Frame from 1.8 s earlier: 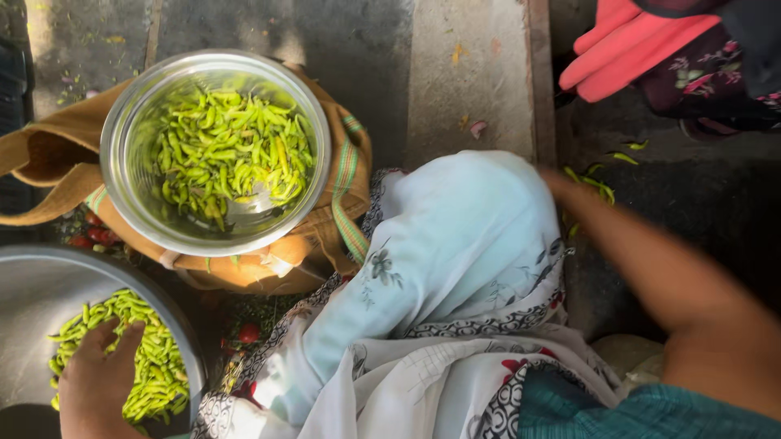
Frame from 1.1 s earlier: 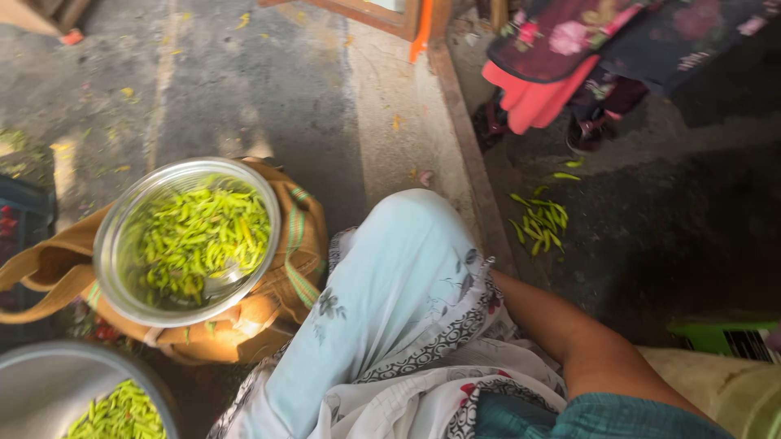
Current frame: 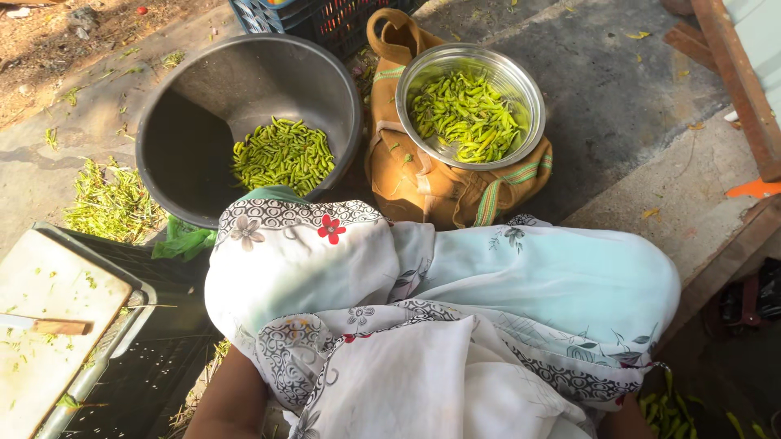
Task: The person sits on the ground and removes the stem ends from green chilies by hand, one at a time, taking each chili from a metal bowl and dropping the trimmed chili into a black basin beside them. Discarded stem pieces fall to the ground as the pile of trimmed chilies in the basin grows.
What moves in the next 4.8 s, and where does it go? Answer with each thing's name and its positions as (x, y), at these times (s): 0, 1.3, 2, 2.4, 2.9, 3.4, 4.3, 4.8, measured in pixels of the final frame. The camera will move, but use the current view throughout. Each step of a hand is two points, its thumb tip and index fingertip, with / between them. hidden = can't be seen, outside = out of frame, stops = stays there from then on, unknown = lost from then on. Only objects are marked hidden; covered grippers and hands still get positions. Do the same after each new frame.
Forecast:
green chili: hidden hidden (438, 158) (430, 144) (417, 121) hidden hidden hidden
left hand: (278, 277)/(274, 270) (297, 133)/(299, 125) (416, 130)/(412, 125) (435, 121)/(438, 97) (416, 121)/(417, 115) (379, 134)/(382, 127) (400, 127)/(397, 115) (394, 122)/(389, 111)

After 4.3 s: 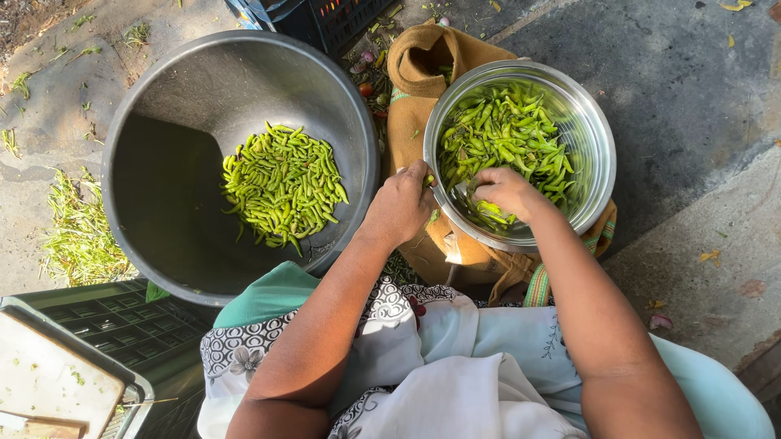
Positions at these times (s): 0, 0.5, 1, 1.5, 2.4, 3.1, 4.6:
small bunch of green chilies: (430, 179) (423, 176) (417, 167) (410, 162) (414, 171) (408, 164) (406, 163)
left hand: (428, 194)/(425, 176) (421, 188)/(415, 173) (414, 179)/(411, 166) (408, 174)/(403, 161) (408, 185)/(400, 174) (405, 177)/(399, 165) (404, 173)/(398, 162)
right hand: (471, 196)/(467, 193) (460, 177)/(456, 171) (420, 222)/(421, 218) (421, 225)/(419, 219) (464, 175)/(462, 171) (429, 212)/(426, 210) (474, 214)/(485, 214)

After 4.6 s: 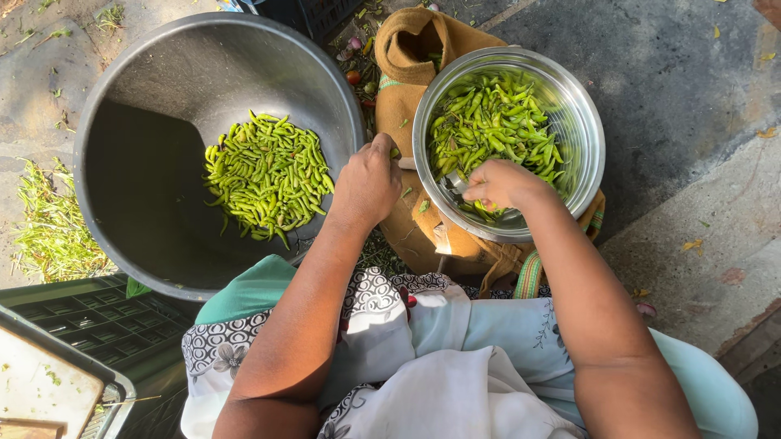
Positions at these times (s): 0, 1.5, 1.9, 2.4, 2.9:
left hand: (392, 162)/(387, 152) (410, 147)/(404, 145) (418, 148)/(422, 153) (402, 137)/(407, 144) (410, 141)/(413, 148)
right hand: (464, 204)/(475, 204) (439, 200)/(439, 199) (458, 195)/(450, 192) (443, 198)/(432, 192) (474, 197)/(460, 191)

